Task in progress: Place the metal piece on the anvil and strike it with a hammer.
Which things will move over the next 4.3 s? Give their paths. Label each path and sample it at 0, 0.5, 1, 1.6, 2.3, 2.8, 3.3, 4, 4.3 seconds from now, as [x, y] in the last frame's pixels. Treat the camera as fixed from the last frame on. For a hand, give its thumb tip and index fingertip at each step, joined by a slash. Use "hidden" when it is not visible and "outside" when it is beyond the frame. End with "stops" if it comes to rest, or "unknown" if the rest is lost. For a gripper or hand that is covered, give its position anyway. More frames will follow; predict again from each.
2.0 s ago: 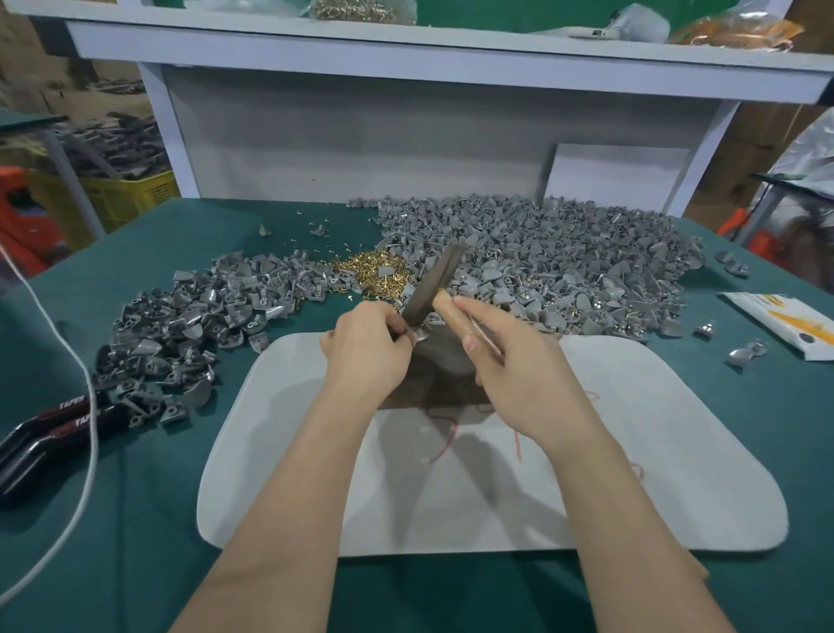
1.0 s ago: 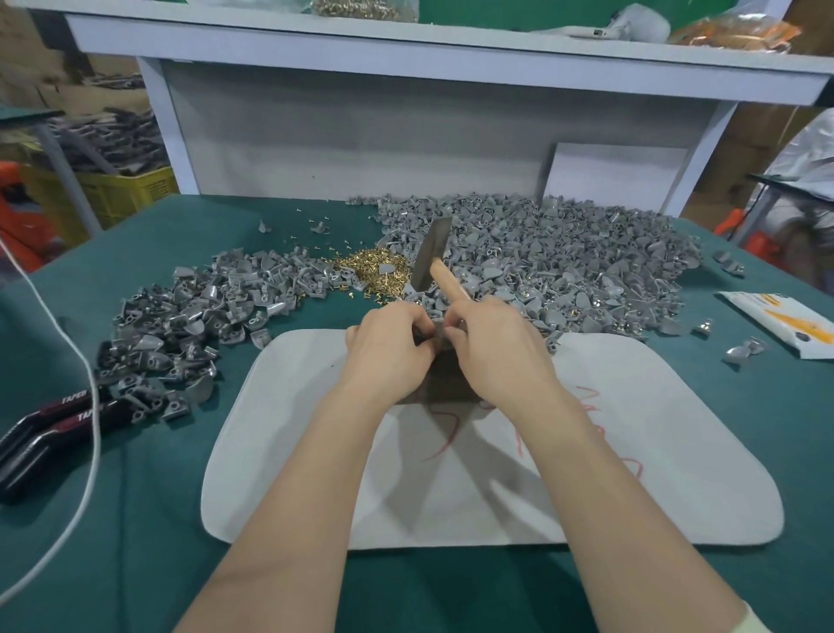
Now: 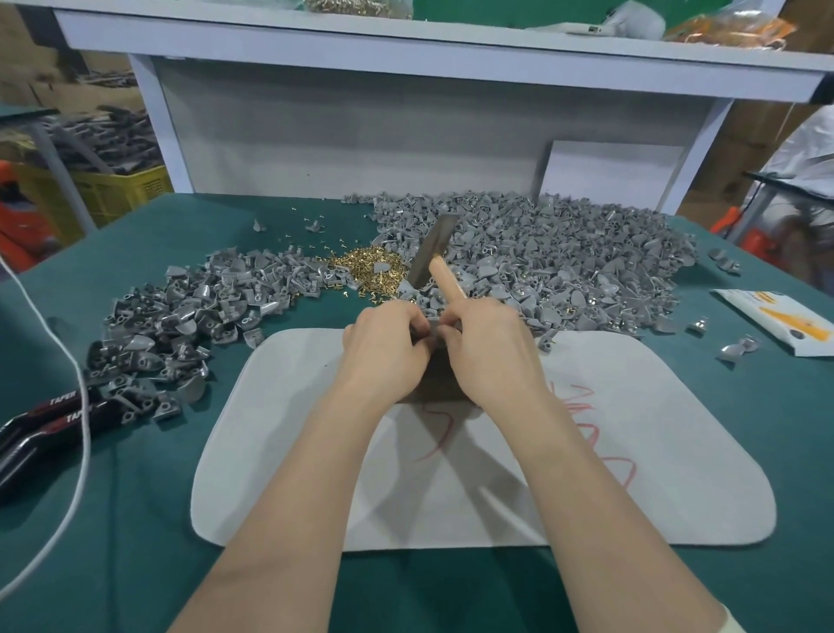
wooden-handled hammer: [443, 274] [441, 276] [461, 274] [451, 275] [450, 276] [467, 288] [464, 261] [462, 257] [459, 264]
small grey metal piece: [434, 333] [434, 330] [438, 330] [435, 331] [435, 331] [415, 327] stops
left hand: [436, 330]/[431, 335] [436, 333]/[431, 339] [433, 335]/[432, 338] [438, 332]/[432, 337] [435, 333]/[431, 336] [403, 325]/[403, 333] stops
right hand: [439, 319]/[436, 320] [442, 319]/[435, 324] [445, 323]/[440, 319] [442, 325]/[440, 322] [444, 325]/[435, 323] [488, 325]/[471, 273] [490, 304]/[472, 249] [486, 299]/[464, 245] [486, 300]/[462, 245]

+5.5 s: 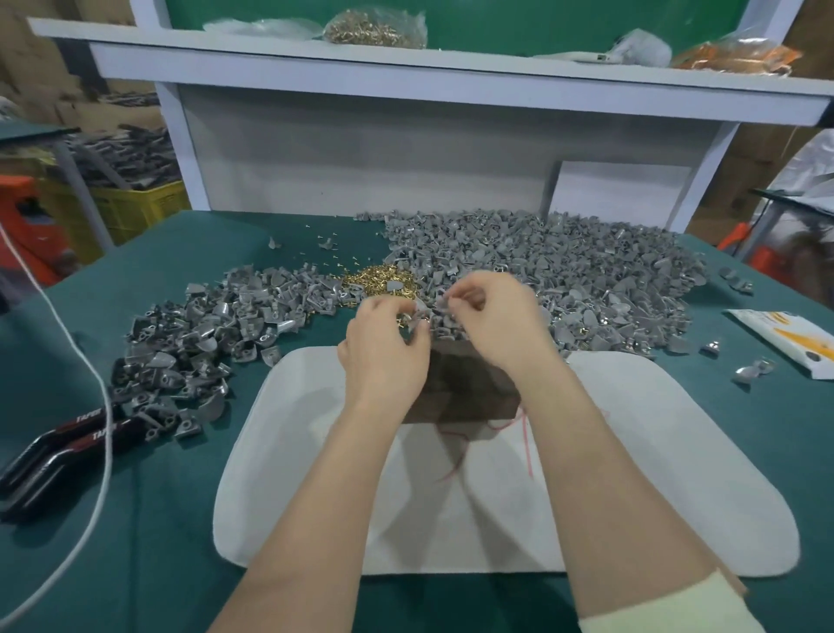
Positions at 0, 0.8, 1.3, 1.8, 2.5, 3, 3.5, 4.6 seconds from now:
small grey metal piece: hidden hidden [429, 308] [349, 281] [370, 281] [377, 280] [392, 289] [454, 326]
left hand: [421, 318]/[420, 306] [346, 255]/[348, 226] [426, 305]/[431, 299] [353, 282]/[341, 268] [373, 280]/[370, 273] [378, 281]/[374, 274] [394, 288]/[391, 281] [449, 320]/[459, 325]

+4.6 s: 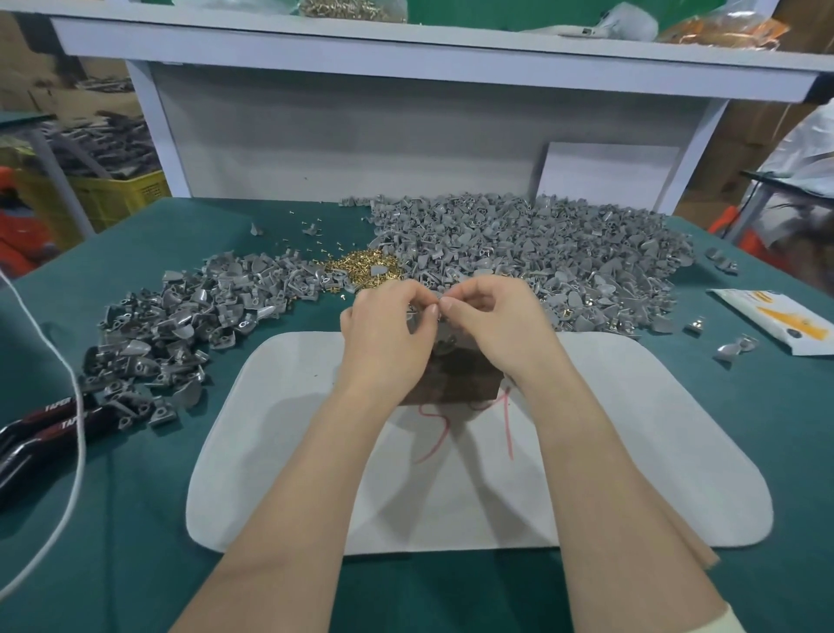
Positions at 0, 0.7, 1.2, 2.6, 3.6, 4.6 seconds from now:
small grey metal piece: [437, 308] [438, 333] [434, 336] stops
left hand: [431, 302]/[441, 306] [441, 346]/[433, 337] [454, 347]/[423, 339] [436, 342]/[425, 327] [420, 343]/[424, 339] [420, 339]/[423, 342]
right hand: [438, 299]/[438, 301] [446, 320]/[446, 325] [462, 308]/[459, 312] [439, 310]/[438, 315] [437, 324]/[432, 327] [438, 328]/[429, 329]

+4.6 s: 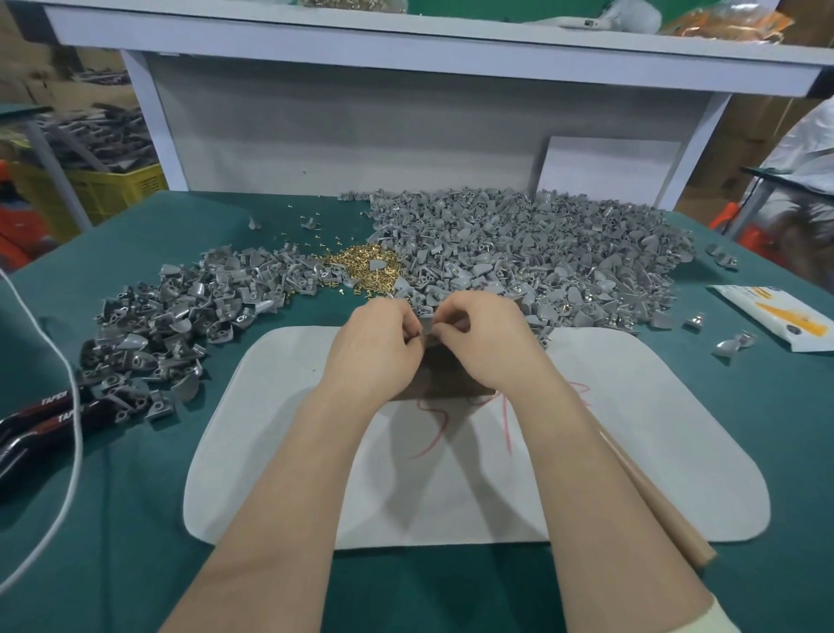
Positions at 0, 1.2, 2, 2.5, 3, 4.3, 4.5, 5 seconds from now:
left hand: [418, 334]/[422, 336] [413, 334]/[415, 339] [424, 332]/[422, 335] [418, 334]/[422, 335] [420, 332]/[420, 336] [431, 314]/[436, 315] [425, 306]/[430, 313] [432, 319]/[431, 311]
right hand: [437, 323]/[428, 324] [440, 320]/[425, 310] [434, 323]/[426, 326] [436, 323]/[426, 323] [440, 318]/[434, 321] [436, 306]/[433, 319] [434, 301]/[432, 311] [443, 305]/[442, 314]

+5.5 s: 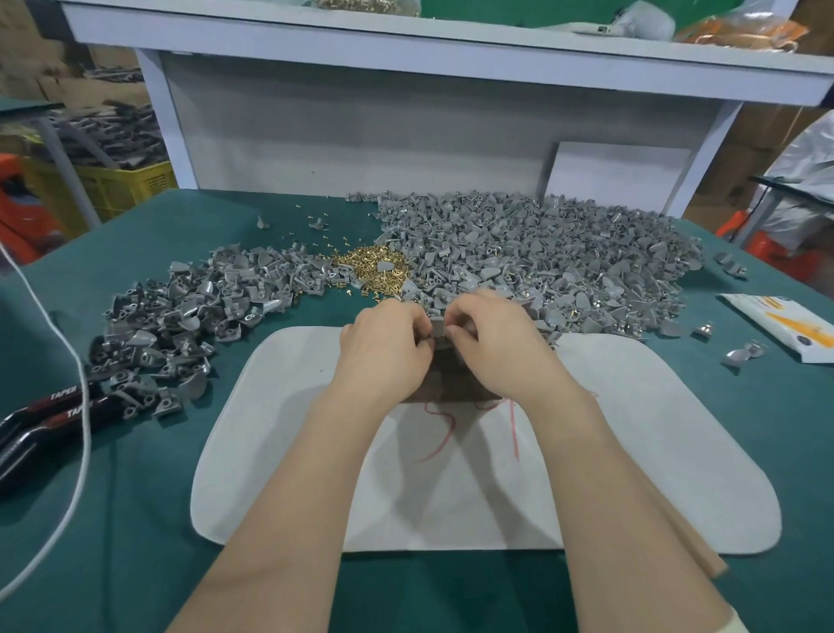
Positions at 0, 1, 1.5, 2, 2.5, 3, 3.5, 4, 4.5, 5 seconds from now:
wooden-handled hammer: [685, 530] [685, 530] [685, 530] [685, 530] [685, 530] [496, 315] [502, 286] [473, 296] [492, 269] [504, 270]
left hand: [427, 337]/[435, 336] [425, 332]/[427, 332] [426, 331]/[429, 332] [425, 334]/[428, 334] [428, 334]/[427, 337] [430, 332]/[427, 337] [418, 325]/[417, 330] [420, 328]/[416, 330] [417, 330]/[412, 335] [429, 333]/[427, 339]
right hand: [448, 322]/[442, 323] [446, 323]/[438, 319] [447, 318]/[441, 322] [448, 320]/[443, 320] [445, 321]/[441, 322] [516, 304]/[506, 315] [503, 308]/[499, 290] [484, 304]/[464, 267] [494, 289]/[482, 253] [492, 318]/[465, 303]

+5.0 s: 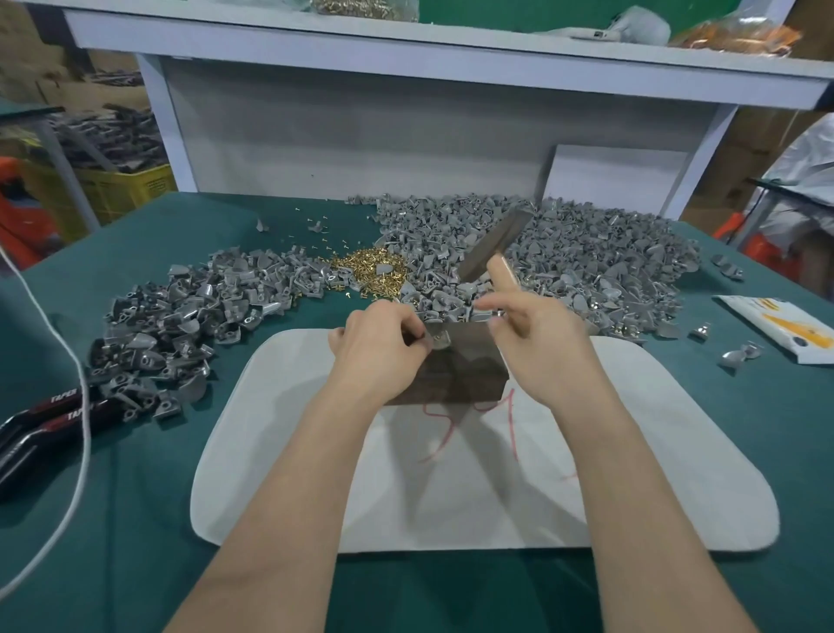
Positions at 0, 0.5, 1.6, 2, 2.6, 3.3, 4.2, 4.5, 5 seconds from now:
wooden-handled hammer: [502, 273] [464, 284] [440, 282] [464, 285] [453, 286] [479, 280] [496, 310] [487, 295] [487, 295]
right hand: [490, 320]/[463, 305] [446, 331]/[446, 333] [451, 326]/[434, 309] [455, 326]/[441, 324] [446, 323]/[438, 324] [485, 307]/[482, 248] [518, 346]/[492, 313] [458, 328]/[455, 323] [459, 315]/[459, 320]

